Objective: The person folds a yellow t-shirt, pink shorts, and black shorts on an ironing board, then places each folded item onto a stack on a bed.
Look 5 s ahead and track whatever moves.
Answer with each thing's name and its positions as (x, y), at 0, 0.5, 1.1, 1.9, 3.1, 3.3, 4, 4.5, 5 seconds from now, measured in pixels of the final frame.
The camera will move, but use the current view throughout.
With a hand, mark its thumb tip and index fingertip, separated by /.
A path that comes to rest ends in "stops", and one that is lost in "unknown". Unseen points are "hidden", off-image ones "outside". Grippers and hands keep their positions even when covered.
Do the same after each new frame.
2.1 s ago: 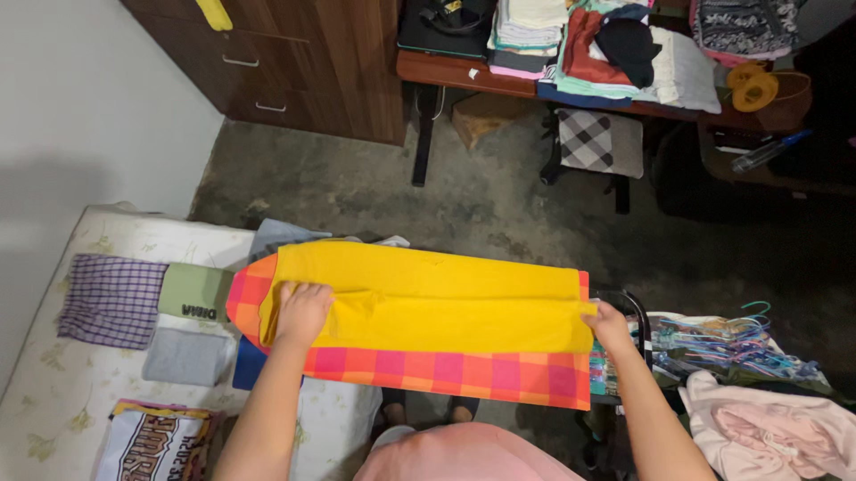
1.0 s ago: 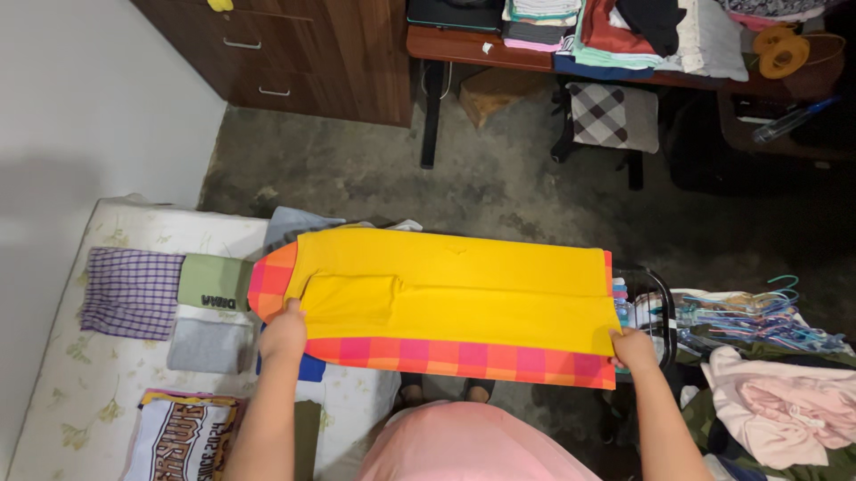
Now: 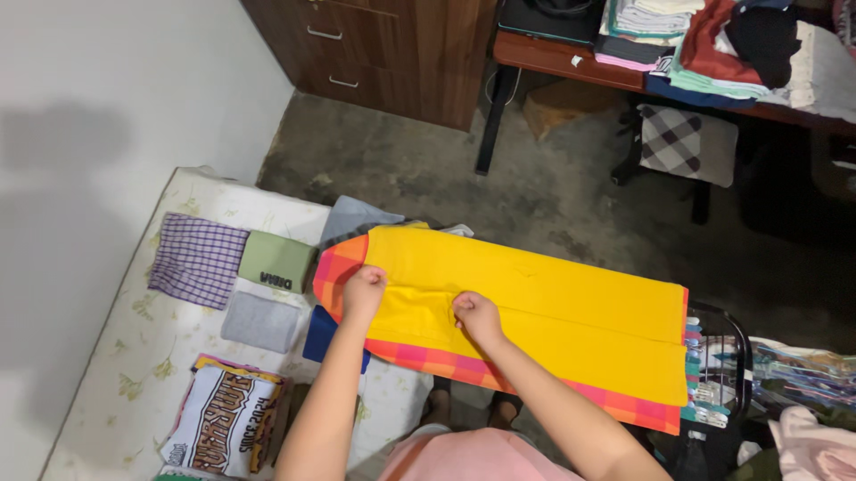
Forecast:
left hand: (383, 280)/(382, 276) (395, 277)/(395, 263) (392, 299)/(399, 287) (359, 317)/(356, 313) (372, 294)/(371, 296) (370, 302)/(373, 300) (385, 301)/(394, 294) (442, 313)/(441, 284) (375, 304)/(342, 308)
right hand: (456, 307)/(455, 306) (465, 306)/(464, 295) (452, 320)/(449, 296) (421, 335)/(412, 316) (472, 301)/(466, 284) (441, 321)/(434, 307) (435, 328)/(424, 308) (503, 337)/(509, 307) (668, 356)/(689, 342)

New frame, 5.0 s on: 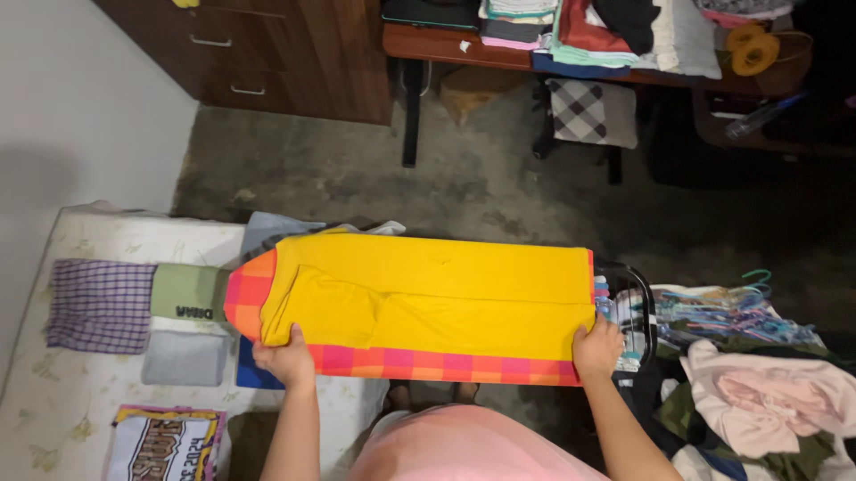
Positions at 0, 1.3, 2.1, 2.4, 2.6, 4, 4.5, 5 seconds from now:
yellow t-shirt: (431, 295) (446, 305) (447, 314) (450, 309) (450, 310) (479, 308) (456, 318) (448, 317)
left hand: (295, 324)/(261, 334) (373, 327)/(362, 307) (468, 315)/(459, 285) (488, 275)/(488, 261) (532, 240)/(537, 214) (329, 238)/(329, 236) (364, 315)/(345, 297) (299, 300)/(269, 291)
right hand: (581, 326)/(598, 311) (594, 314)/(602, 304) (568, 244)/(555, 234) (585, 223)/(570, 204) (576, 223)/(568, 213) (625, 273)/(624, 266) (597, 295)/(610, 282) (570, 297)/(576, 273)

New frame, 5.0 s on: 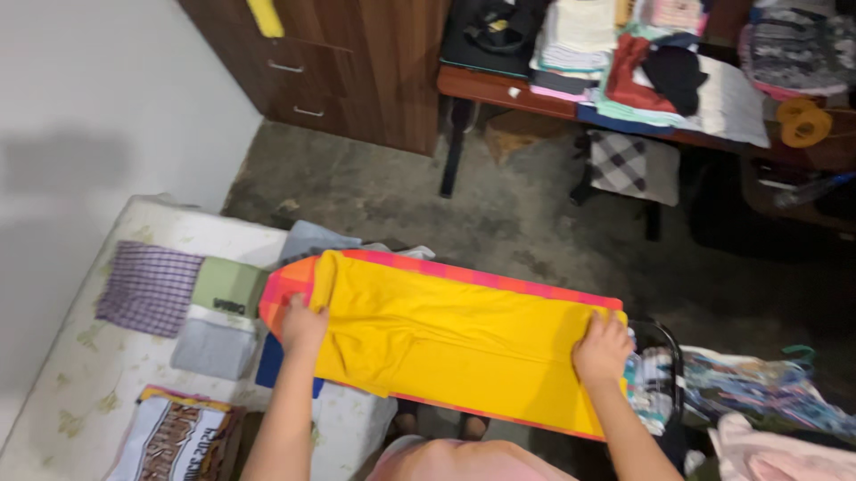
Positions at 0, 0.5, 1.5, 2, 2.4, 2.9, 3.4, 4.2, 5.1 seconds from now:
yellow t-shirt: (463, 341) (464, 345) (451, 336) (456, 338) (461, 342) (461, 340) (457, 341) (462, 344) (450, 352)
left hand: (323, 306)/(297, 295) (332, 266)/(345, 254) (403, 347)/(409, 332) (429, 327)/(433, 319) (430, 329)/(434, 321) (436, 328)/(445, 309) (442, 333)/(449, 306) (344, 345)/(329, 328) (340, 344)/(338, 310)
right hand: (586, 335)/(594, 312) (455, 328)/(455, 302) (603, 361)/(618, 348) (607, 343)/(618, 347) (617, 334)/(631, 333) (616, 319)/(633, 310) (604, 331)/(599, 309) (466, 352)/(467, 319) (386, 354)/(389, 355)

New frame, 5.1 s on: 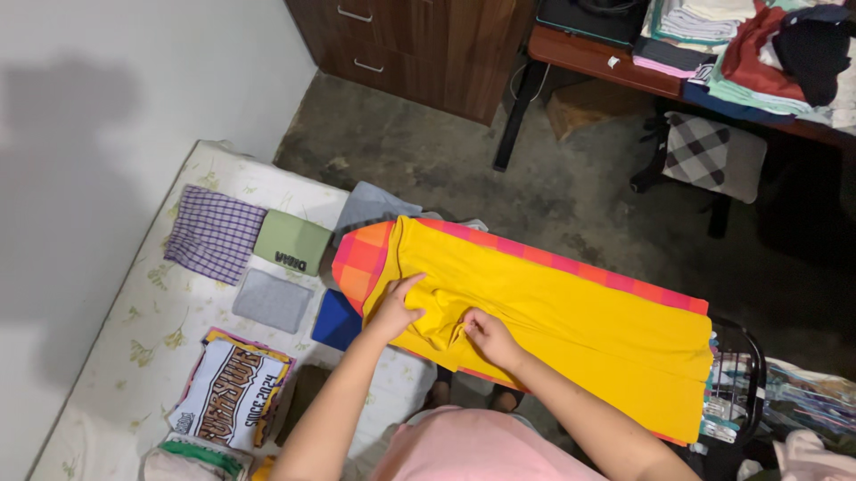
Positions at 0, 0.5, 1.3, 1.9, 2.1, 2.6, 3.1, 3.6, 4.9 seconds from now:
left hand: (421, 312)/(421, 277) (398, 283)/(406, 279) (407, 276)/(401, 275) (427, 256)/(420, 257) (426, 254)/(421, 255) (403, 264)/(405, 266) (419, 282)/(419, 269) (429, 265)/(443, 254) (413, 311)/(412, 300)
right hand: (465, 327)/(468, 329) (488, 291)/(486, 286) (497, 288)/(499, 273) (500, 273)/(504, 269) (502, 281)/(512, 269) (495, 282)/(498, 261) (505, 287)/(496, 265) (497, 294)/(490, 268) (441, 272)/(443, 270)

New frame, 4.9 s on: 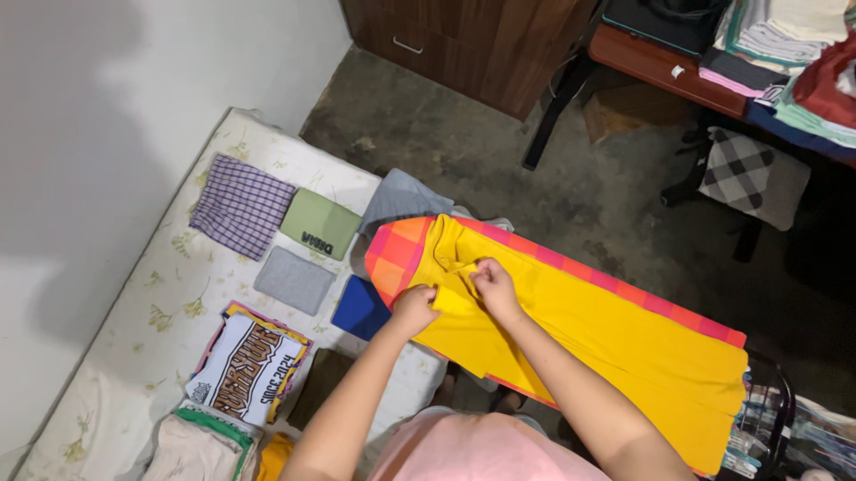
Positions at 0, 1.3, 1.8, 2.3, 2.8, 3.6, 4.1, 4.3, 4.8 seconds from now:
yellow t-shirt: (575, 347) (559, 334) (565, 339) (572, 346) (571, 341) (567, 340) (559, 336) stops
left hand: (438, 312)/(437, 300) (427, 282)/(420, 275) (398, 302)/(387, 306) (398, 320)/(394, 311) (443, 286)/(438, 271) (475, 322)/(476, 305) (574, 388)/(585, 354) (611, 390)/(623, 361) (700, 405)/(706, 396)
right hand: (471, 275)/(473, 273) (697, 410)/(694, 406) (591, 369)/(584, 350) (464, 346)/(455, 311) (477, 347)/(467, 322) (496, 368)/(489, 342) (730, 395)/(753, 395) (724, 394)/(737, 401) (724, 396)/(718, 399)

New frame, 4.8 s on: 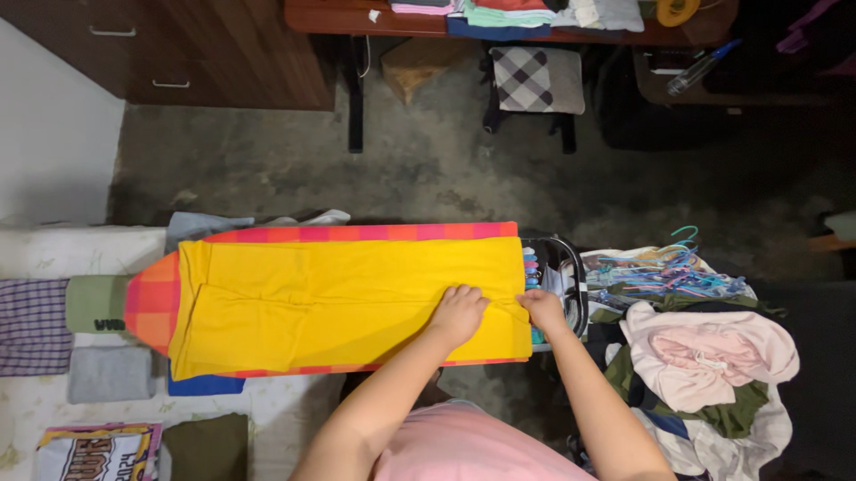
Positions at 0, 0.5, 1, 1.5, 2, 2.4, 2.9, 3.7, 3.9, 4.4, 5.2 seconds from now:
yellow t-shirt: (356, 303) (356, 308) (352, 312) (355, 307) (353, 310) (305, 313) (295, 313) (305, 311) (307, 308) (298, 303) (240, 308)
left hand: (479, 314)/(485, 303) (508, 308)/(506, 306) (497, 310)/(500, 300) (401, 328)/(394, 304) (363, 324)/(362, 308) (297, 341)/(300, 328) (352, 352)/(339, 333) (338, 351)/(329, 330) (322, 349)/(319, 332) (396, 370)/(406, 356) (211, 364)/(202, 354)
right hand: (516, 295)/(516, 299) (524, 300)/(528, 303) (518, 304)/(524, 302) (510, 304)/(520, 298) (504, 301)/(502, 300) (409, 305)/(421, 272) (317, 315)/(346, 285) (337, 259)/(332, 251) (343, 255)/(338, 241) (413, 256)/(413, 257) (238, 238)/(224, 229)

